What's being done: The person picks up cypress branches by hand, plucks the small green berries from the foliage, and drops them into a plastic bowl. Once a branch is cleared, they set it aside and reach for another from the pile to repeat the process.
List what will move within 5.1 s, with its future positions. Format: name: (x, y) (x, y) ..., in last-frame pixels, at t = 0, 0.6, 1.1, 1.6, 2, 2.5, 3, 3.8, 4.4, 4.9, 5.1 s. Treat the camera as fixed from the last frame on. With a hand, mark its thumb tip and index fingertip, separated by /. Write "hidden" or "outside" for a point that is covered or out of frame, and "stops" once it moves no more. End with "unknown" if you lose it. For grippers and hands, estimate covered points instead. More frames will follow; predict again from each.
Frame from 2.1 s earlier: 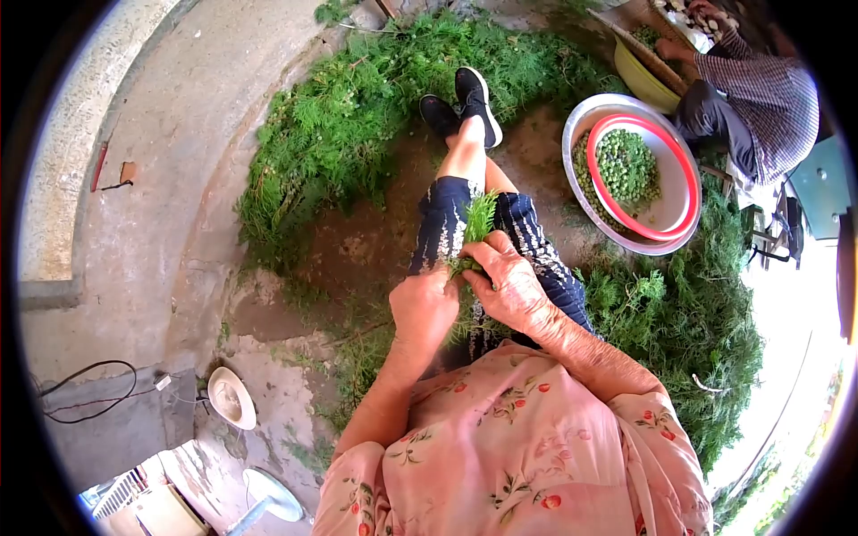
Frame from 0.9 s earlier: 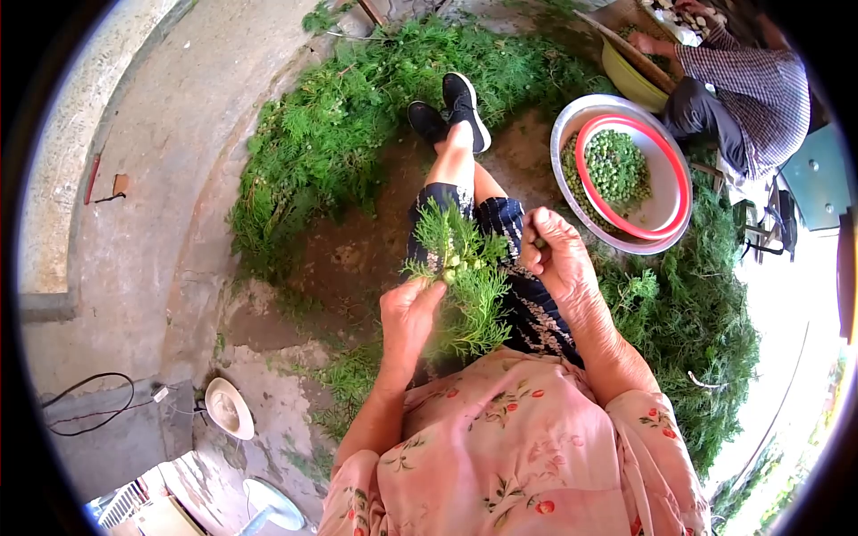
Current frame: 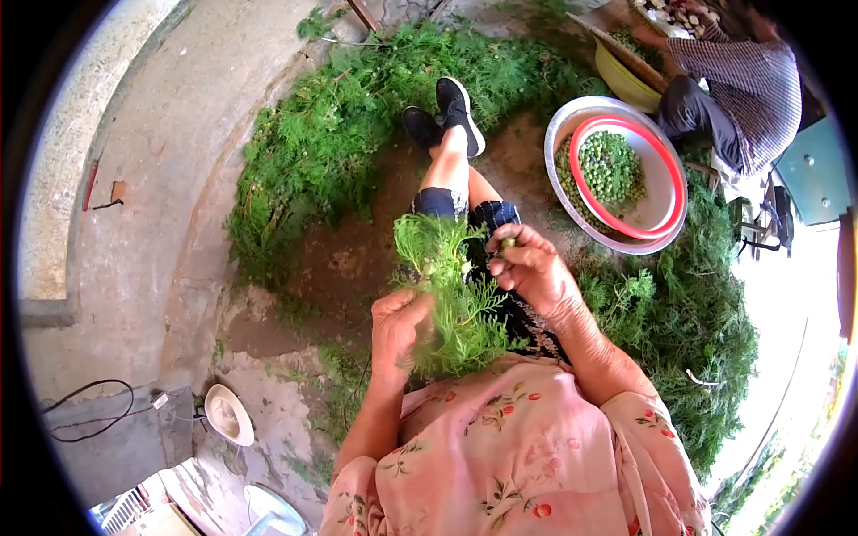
green cypress branch with berries: (449, 288) (464, 293) (493, 288) (478, 295) (484, 287) (472, 287) (465, 266) (470, 279) (481, 286) (479, 283) (473, 290)
left hand: (428, 295)/(429, 314) (447, 295)/(446, 310) (471, 296)/(474, 314) (454, 298)/(447, 318) (461, 295)/(459, 297) (454, 289)/(456, 296) (447, 281)/(448, 295) (453, 285)/(460, 290) (459, 289)/(462, 289) (458, 290)/(457, 282) (450, 289)/(451, 278)
right hand: (511, 243)/(503, 235) (473, 268)/(469, 256) (494, 266)/(496, 268) (609, 214)/(608, 213) (679, 184)/(666, 179) (683, 180)/(668, 178) (474, 315)/(473, 304) (468, 287)/(466, 278) (474, 280)/(466, 271) (479, 292)/(484, 287) (478, 294)/(478, 284)

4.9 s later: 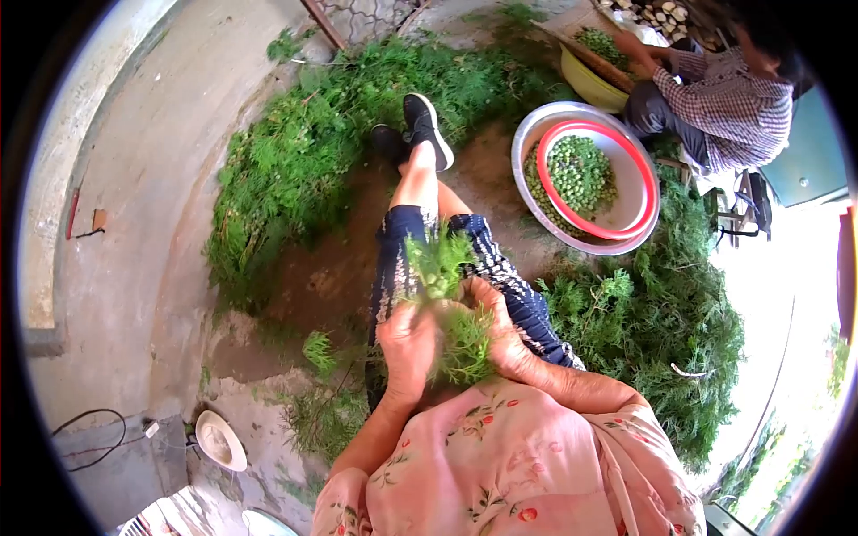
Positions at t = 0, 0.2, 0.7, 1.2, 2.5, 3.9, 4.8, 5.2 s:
green cypress branch with berries: (448, 297) (442, 305) (445, 313) (450, 318) (454, 333) (454, 347) (457, 345) (462, 347)
left hand: (428, 306)/(427, 298) (420, 306)/(420, 295) (425, 311)/(426, 306) (432, 313)/(434, 313) (433, 316)/(430, 307) (449, 333)/(446, 328) (442, 328)/(440, 315) (445, 331)/(444, 317)
right hand: (448, 307)/(453, 302) (447, 309)/(447, 299) (441, 312)/(443, 286) (442, 310)/(446, 289) (445, 313)/(450, 300) (461, 320)/(454, 312) (450, 320)/(447, 311) (456, 326)/(456, 318)

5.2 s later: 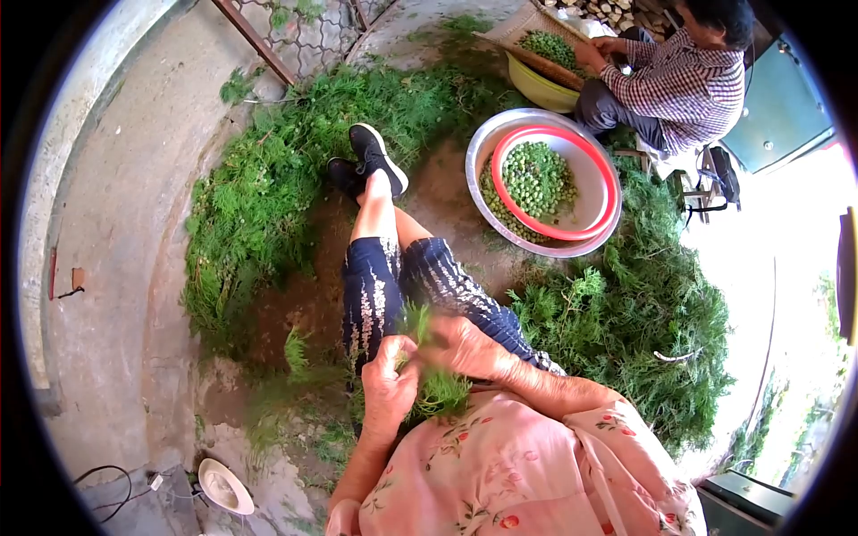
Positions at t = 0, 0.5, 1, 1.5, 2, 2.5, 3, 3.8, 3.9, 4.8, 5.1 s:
green cypress branch with berries: (432, 373) (429, 358) (410, 357) (407, 350) (389, 348) (306, 343) (394, 313) (431, 215) (466, 206) hidden hidden
left hand: (414, 359)/(410, 346) (411, 356)/(409, 339) (393, 344)/(382, 337) (385, 343)/(376, 335) (366, 332)/(359, 328) (292, 324)/(286, 314) (377, 298)/(370, 285) (396, 343)/(393, 337) (393, 343)/(393, 337) (449, 393)/(449, 367) (320, 307)/(303, 289)
right hand: (423, 353)/(423, 345) (430, 350)/(429, 334) (515, 248)/(511, 252) (598, 188)/(592, 185) (614, 171)/(615, 164) (447, 267)/(436, 261) (372, 369)/(352, 355) (480, 233)/(470, 228) (511, 226)/(500, 223) (506, 266)/(498, 263) (456, 311)/(446, 308)

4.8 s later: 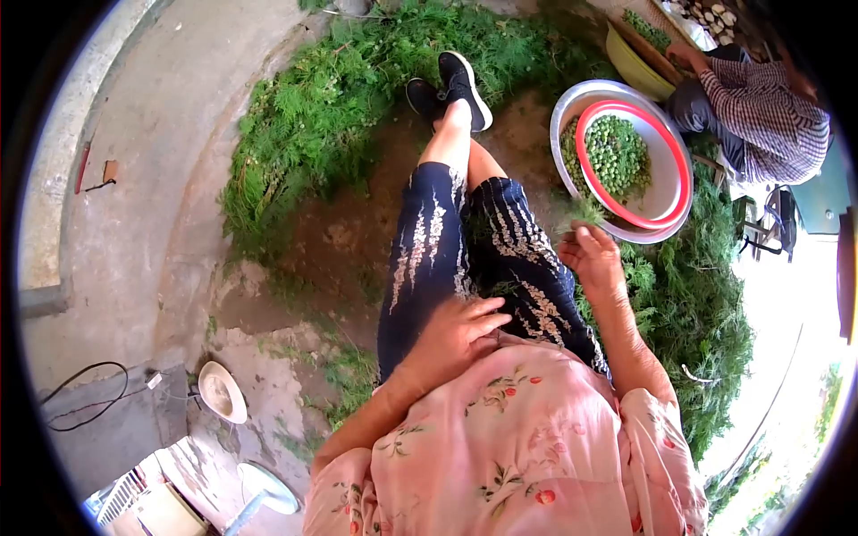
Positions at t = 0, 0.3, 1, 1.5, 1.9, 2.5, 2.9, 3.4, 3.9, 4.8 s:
left hand: (496, 344)/(503, 317) (378, 222)/(364, 199) (469, 276)/(461, 281) (469, 285)/(473, 282) (472, 304)/(472, 302) (465, 343)/(466, 336) (449, 356)/(450, 349) (448, 347)/(452, 340) (451, 343)/(453, 334) (451, 340)/(453, 335)
right hand: (582, 229)/(573, 224) (522, 260)/(512, 255) (522, 259)/(513, 254) (506, 268)/(499, 261) (506, 273)/(501, 265) (513, 277)/(506, 269) (516, 280)/(510, 268) (508, 317)/(502, 304) (513, 306)/(510, 293) (474, 338)/(467, 328)

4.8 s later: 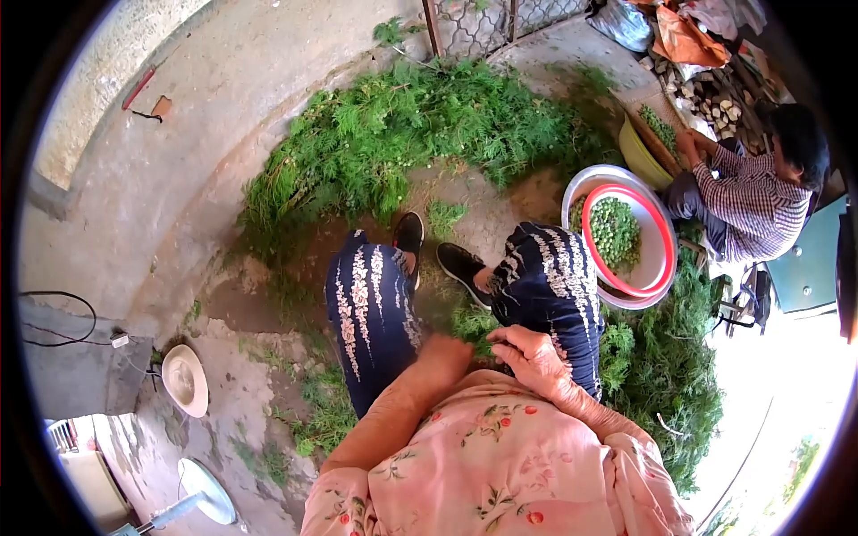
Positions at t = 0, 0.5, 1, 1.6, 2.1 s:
left hand: (462, 360)/(462, 357) (468, 339)/(470, 332) (465, 186)/(464, 183) (489, 175)/(493, 164) (499, 195)/(513, 179)
right hand: (500, 346)/(495, 337) (503, 317)/(498, 308) (492, 195)/(488, 190) (446, 255)/(445, 255) (489, 245)/(490, 248)

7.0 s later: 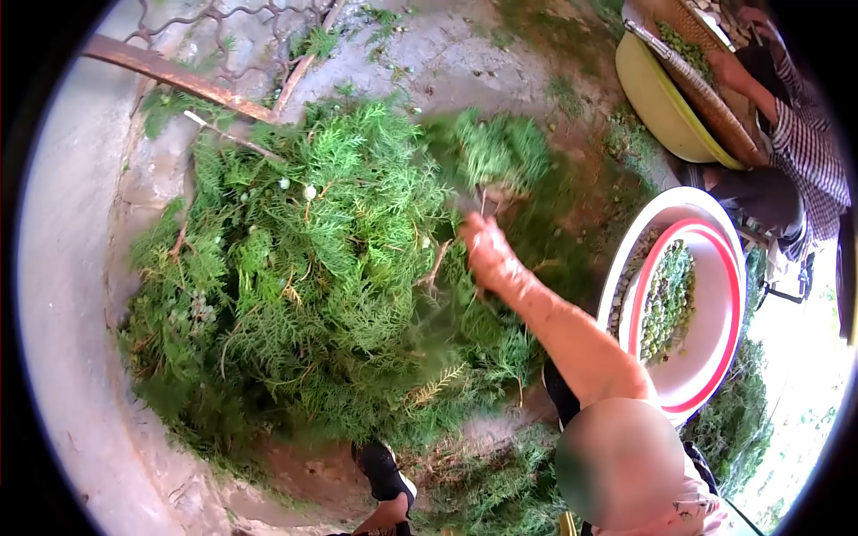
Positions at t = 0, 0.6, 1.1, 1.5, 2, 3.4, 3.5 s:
bunch of leafy cypress branches: (480, 181) (390, 332) (375, 504) (363, 503) stops
right hand: (454, 258)/(451, 250) (403, 423)/(389, 413) outside unknown

